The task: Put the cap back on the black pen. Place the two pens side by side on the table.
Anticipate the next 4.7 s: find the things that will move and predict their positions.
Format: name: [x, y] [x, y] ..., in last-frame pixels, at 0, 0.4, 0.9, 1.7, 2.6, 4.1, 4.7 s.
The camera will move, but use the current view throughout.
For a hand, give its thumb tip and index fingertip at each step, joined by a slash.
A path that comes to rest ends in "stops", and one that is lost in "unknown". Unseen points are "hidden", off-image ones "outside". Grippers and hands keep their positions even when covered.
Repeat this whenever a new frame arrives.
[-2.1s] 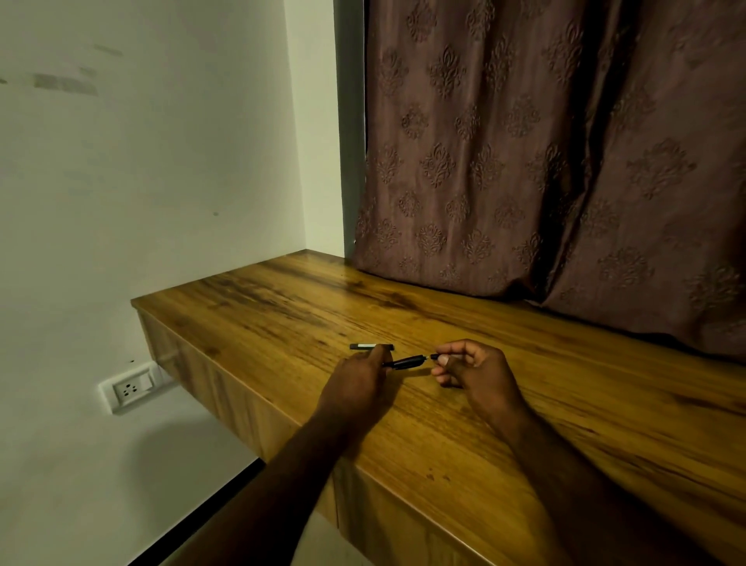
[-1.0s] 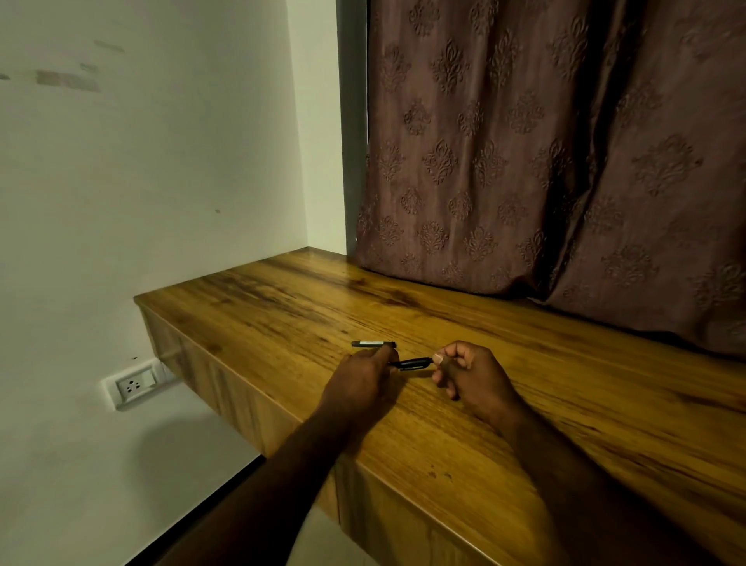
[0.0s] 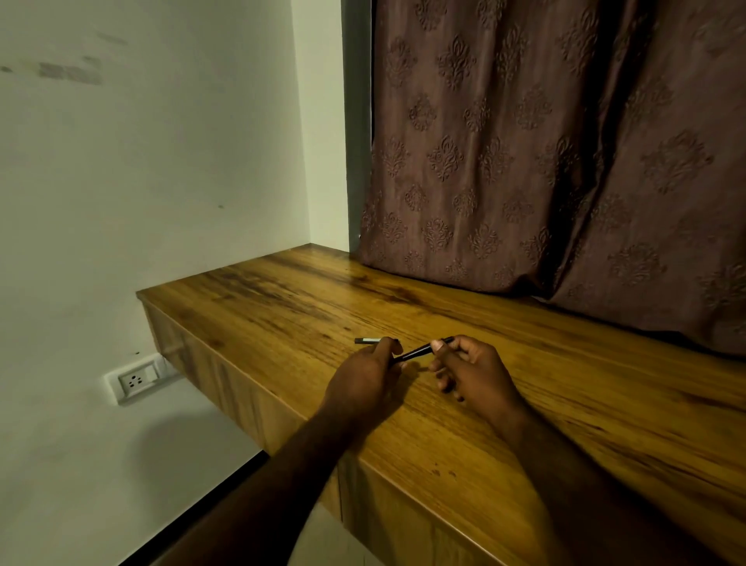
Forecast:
black pen: [416, 352] [432, 346] [435, 345] [459, 347] [463, 340] [467, 336] [456, 338]
left hand: [413, 360]/[400, 350] [410, 360]/[407, 369] [409, 370]/[403, 368] [388, 379]/[397, 374] [389, 333]/[403, 371] [399, 334]/[408, 383] [397, 335]/[409, 380]
right hand: [434, 340]/[433, 357] [456, 332]/[450, 340] [456, 329]/[440, 335] [477, 323]/[494, 300] [462, 331]/[496, 289] [463, 312]/[482, 278] [452, 315]/[466, 279]

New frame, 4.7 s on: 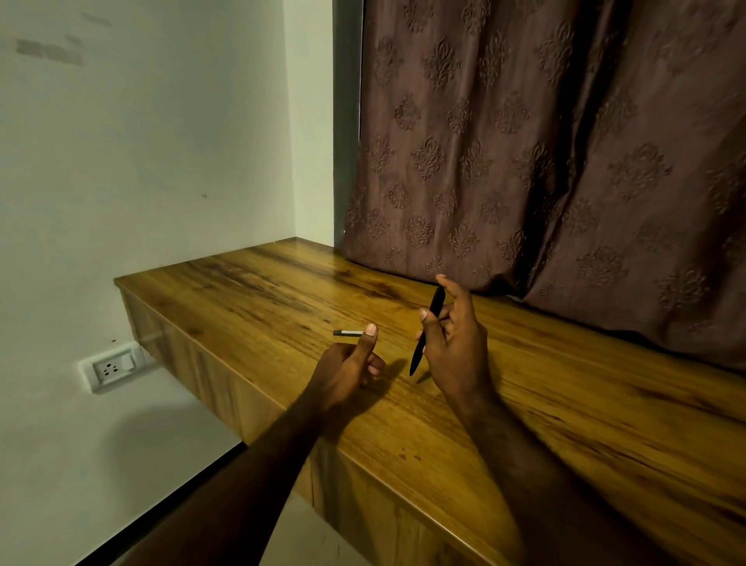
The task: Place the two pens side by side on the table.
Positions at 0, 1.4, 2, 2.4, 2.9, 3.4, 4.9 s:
black pen: [427, 330] [437, 314] [442, 316] [437, 321] [435, 322] [431, 330] [428, 334]
left hand: [372, 326]/[382, 370] [371, 323]/[377, 371] [352, 318]/[376, 369] [354, 318]/[378, 370] stops
right hand: [424, 308]/[438, 273] [446, 287]/[430, 277] [473, 270]/[453, 300] [468, 276]/[451, 305] [472, 281]/[450, 308] [466, 285]/[446, 314] [458, 288]/[439, 318]

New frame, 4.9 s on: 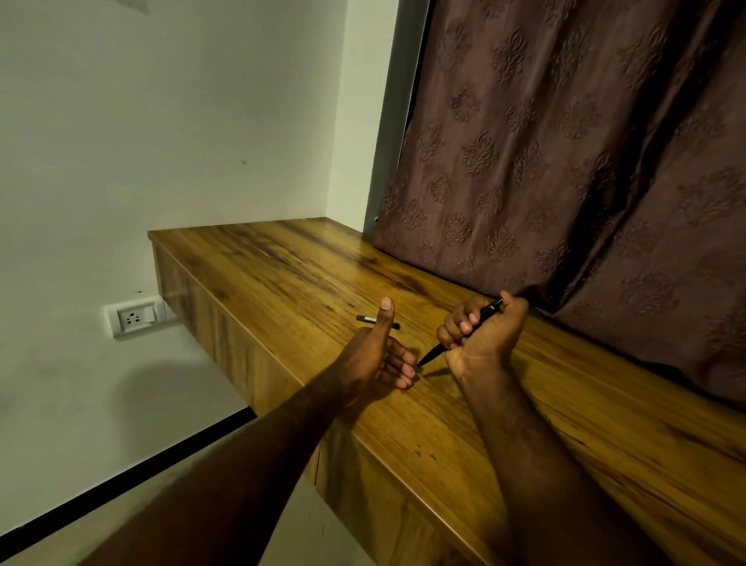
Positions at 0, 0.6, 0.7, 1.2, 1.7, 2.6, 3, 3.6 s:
black pen: [460, 334] [460, 332] [458, 333] [431, 334] [437, 335] [381, 327] [383, 332] [376, 331]
left hand: [391, 301]/[415, 365] [392, 302]/[412, 356] [391, 302]/[412, 349] [380, 302]/[400, 330] [390, 346]/[399, 350] [339, 326]/[340, 325] [343, 322]/[342, 324] [340, 312]/[337, 322]
right hand: [499, 291]/[475, 319] [498, 291]/[474, 318] [494, 291]/[472, 319] [455, 287]/[429, 328] [455, 314]/[453, 327] [408, 333]/[408, 332] [408, 336]/[408, 333] [408, 330]/[411, 330]

